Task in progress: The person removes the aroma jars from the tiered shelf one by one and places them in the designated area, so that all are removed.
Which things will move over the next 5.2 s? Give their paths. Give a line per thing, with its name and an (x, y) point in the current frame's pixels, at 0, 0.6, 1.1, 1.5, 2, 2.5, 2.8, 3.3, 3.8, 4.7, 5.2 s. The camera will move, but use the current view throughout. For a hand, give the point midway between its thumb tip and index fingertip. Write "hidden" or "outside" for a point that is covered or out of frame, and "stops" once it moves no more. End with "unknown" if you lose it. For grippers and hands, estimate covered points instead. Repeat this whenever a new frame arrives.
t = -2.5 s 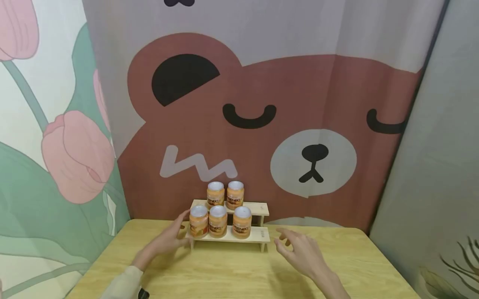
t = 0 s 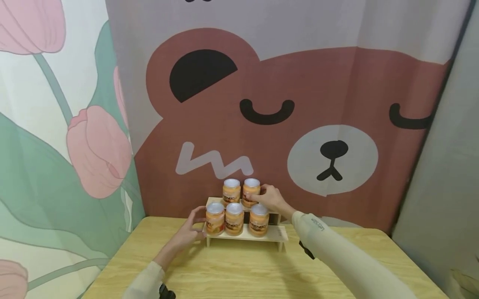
orange aroma jar: (251, 193) (251, 193) (253, 193) (262, 192) (277, 196) (290, 197) (296, 198) (311, 203) (327, 211) (352, 221) (357, 226)
right hand: (254, 194) (253, 192) (255, 192) (264, 191) (279, 195) (292, 196) (298, 196) (313, 202) (331, 210) (356, 221) (361, 226)

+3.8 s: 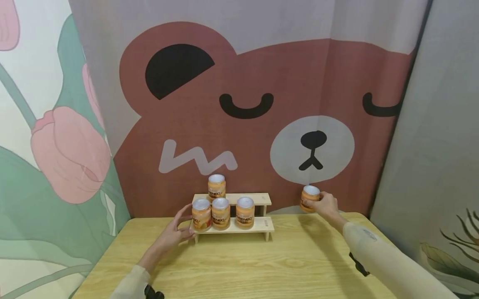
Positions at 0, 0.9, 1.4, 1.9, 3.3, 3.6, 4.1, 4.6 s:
orange aroma jar: (310, 199) (333, 208) (338, 212) stops
right hand: (313, 199) (337, 207) (341, 211) (341, 210) (295, 192) (276, 196) (262, 209) (251, 213)

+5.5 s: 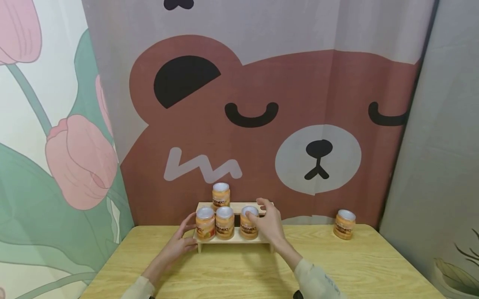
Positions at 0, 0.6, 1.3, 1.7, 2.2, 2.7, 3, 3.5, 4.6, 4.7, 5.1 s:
orange aroma jar: (221, 196) (221, 196) (221, 196) (221, 195) (220, 194) (223, 189) (233, 188) (257, 189) (302, 201) (306, 203) (317, 214)
right hand: (254, 207) (238, 205) (227, 200) (223, 196) (222, 193) (225, 188) (235, 186) (259, 187) (304, 200) (308, 201) (322, 211)

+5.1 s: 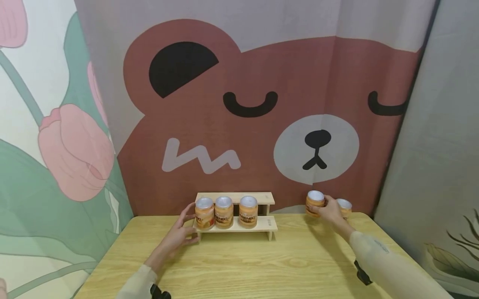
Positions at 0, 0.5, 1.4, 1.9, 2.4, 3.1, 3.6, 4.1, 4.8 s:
orange aroma jar: (314, 204) (318, 210) (320, 213) stops
right hand: (319, 202) (322, 208) (324, 207) (321, 199) (301, 198) (280, 209) (269, 214) (261, 212) (252, 208)

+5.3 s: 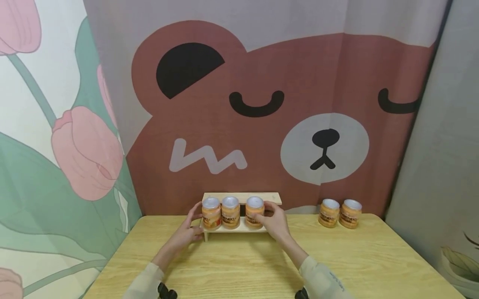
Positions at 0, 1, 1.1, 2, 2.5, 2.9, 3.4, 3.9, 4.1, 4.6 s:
orange aroma jar: (254, 213) (254, 213) (254, 213) (257, 211) (266, 202) (276, 196) (288, 195) (301, 197) (303, 201) (308, 209)
right hand: (259, 208) (256, 208) (257, 209) (259, 205) (269, 196) (279, 190) (292, 189) (306, 191) (308, 195) (313, 204)

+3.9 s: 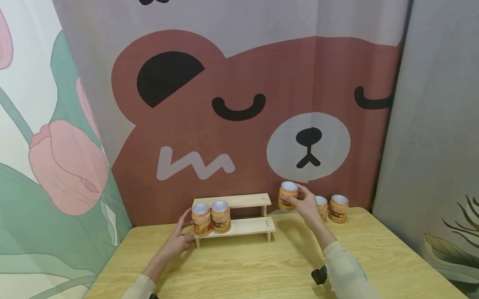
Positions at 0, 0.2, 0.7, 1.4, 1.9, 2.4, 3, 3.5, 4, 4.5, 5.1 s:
orange aroma jar: (288, 196) (291, 200) (296, 207) stops
right hand: (293, 190) (296, 193) (301, 202) (303, 206) (305, 207) (301, 189) (271, 186) (238, 204) (225, 214) stops

